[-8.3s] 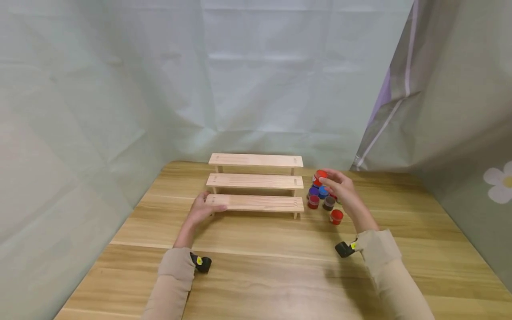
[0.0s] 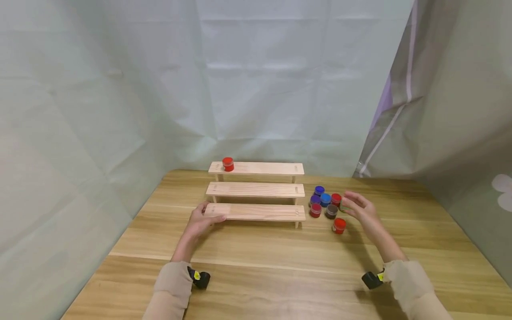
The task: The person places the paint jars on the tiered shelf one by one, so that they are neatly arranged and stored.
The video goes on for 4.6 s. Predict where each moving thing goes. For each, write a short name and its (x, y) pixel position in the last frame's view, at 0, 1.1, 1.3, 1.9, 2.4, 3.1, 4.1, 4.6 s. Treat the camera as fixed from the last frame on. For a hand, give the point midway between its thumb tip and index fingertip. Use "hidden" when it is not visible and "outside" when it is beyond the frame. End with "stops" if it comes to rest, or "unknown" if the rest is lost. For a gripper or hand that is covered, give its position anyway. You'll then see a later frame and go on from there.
red paint jar: (339, 226) (339, 226) (338, 225) (338, 225) (339, 224) (339, 223) (329, 200) (307, 186)
right hand: (335, 196) (332, 215) (330, 218) (327, 222) (328, 223) (328, 221) (317, 198) (296, 183)

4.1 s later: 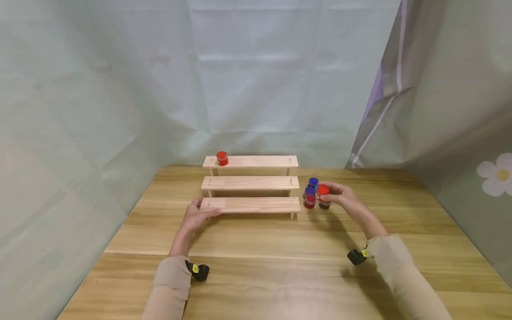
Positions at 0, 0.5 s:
red paint jar: (323, 192) (302, 179)
right hand: (312, 190) (291, 176)

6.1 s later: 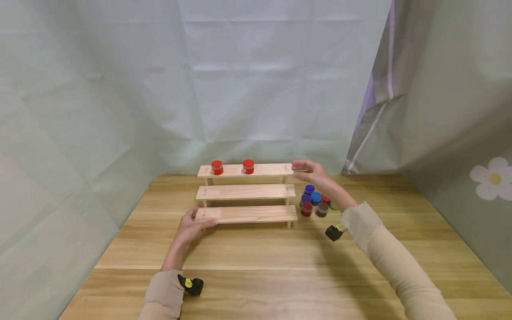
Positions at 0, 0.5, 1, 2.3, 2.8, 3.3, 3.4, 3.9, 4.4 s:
right hand: (285, 169) (297, 178) (311, 190) (311, 205) (309, 208) (310, 208) (310, 208) (311, 207) (311, 202)

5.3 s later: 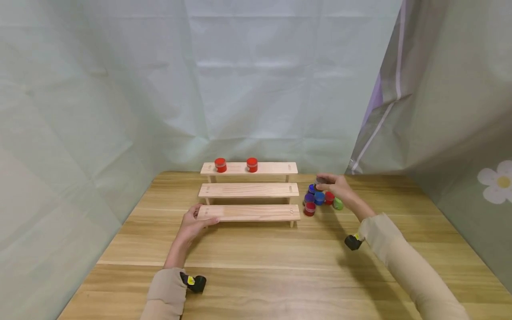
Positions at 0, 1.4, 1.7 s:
dark brown paint jar: (322, 183) (288, 166) (285, 165)
right hand: (308, 180) (275, 162) (273, 162)

